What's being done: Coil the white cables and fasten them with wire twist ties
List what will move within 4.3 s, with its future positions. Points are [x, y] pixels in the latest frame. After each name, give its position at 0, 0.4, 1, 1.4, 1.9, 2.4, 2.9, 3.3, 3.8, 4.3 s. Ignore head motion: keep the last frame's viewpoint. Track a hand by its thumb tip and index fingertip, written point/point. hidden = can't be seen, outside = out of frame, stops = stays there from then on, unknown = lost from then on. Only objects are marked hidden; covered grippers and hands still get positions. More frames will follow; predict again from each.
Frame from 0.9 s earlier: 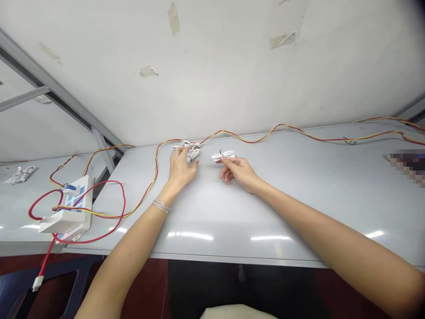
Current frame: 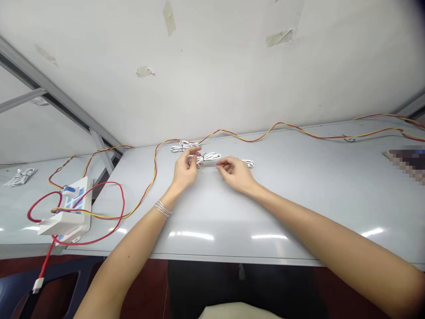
coiled white cable: [244, 163] [241, 158] [231, 152] stops
coiled white cable: [206, 158] [208, 160] [212, 160] [215, 166] [216, 167] [215, 169] [216, 167] [215, 164] [210, 162] [214, 164]
left hand: [198, 155]/[201, 150] [199, 155]/[201, 152] [208, 160]/[207, 158] [212, 166]/[214, 163] [214, 168]/[213, 164] [214, 169]/[215, 161] [211, 166]/[211, 167] [209, 164]/[209, 165] [208, 159]/[204, 162] [212, 164]/[210, 166]
right hand: [219, 168]/[216, 166] [224, 168]/[222, 158] [221, 162]/[219, 155] [222, 160]/[221, 155] [222, 159]/[219, 153] [221, 158]/[220, 158] [218, 166]/[218, 160] [219, 166]/[215, 154] [221, 171]/[211, 175] [222, 170]/[212, 165]

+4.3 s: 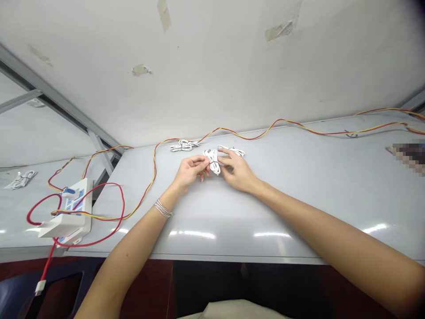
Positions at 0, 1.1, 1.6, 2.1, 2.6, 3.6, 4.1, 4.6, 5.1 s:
coiled white cable: [231, 150] [231, 150] [230, 149] [226, 149] [219, 150] stops
coiled white cable: [213, 162] [217, 169] [218, 169] [218, 169] [218, 169] [218, 168] [217, 171] stops
right hand: [221, 168]/[211, 163] [228, 158]/[224, 155] [235, 161]/[233, 156] [235, 159]/[235, 151] [232, 160]/[224, 148] [230, 156]/[224, 149] [220, 163]/[219, 165] [217, 167]/[215, 168] [218, 164]/[218, 167]

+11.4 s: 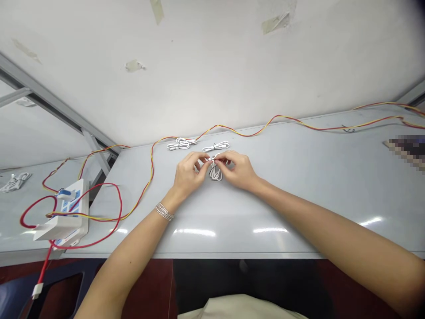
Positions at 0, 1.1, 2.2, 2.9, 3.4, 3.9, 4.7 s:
left hand: [211, 162]/[209, 159] [212, 167]/[214, 170] [218, 172]/[218, 175] [216, 164]/[211, 164] [217, 164]/[212, 164] [216, 164]/[211, 165] [215, 161]/[211, 163]

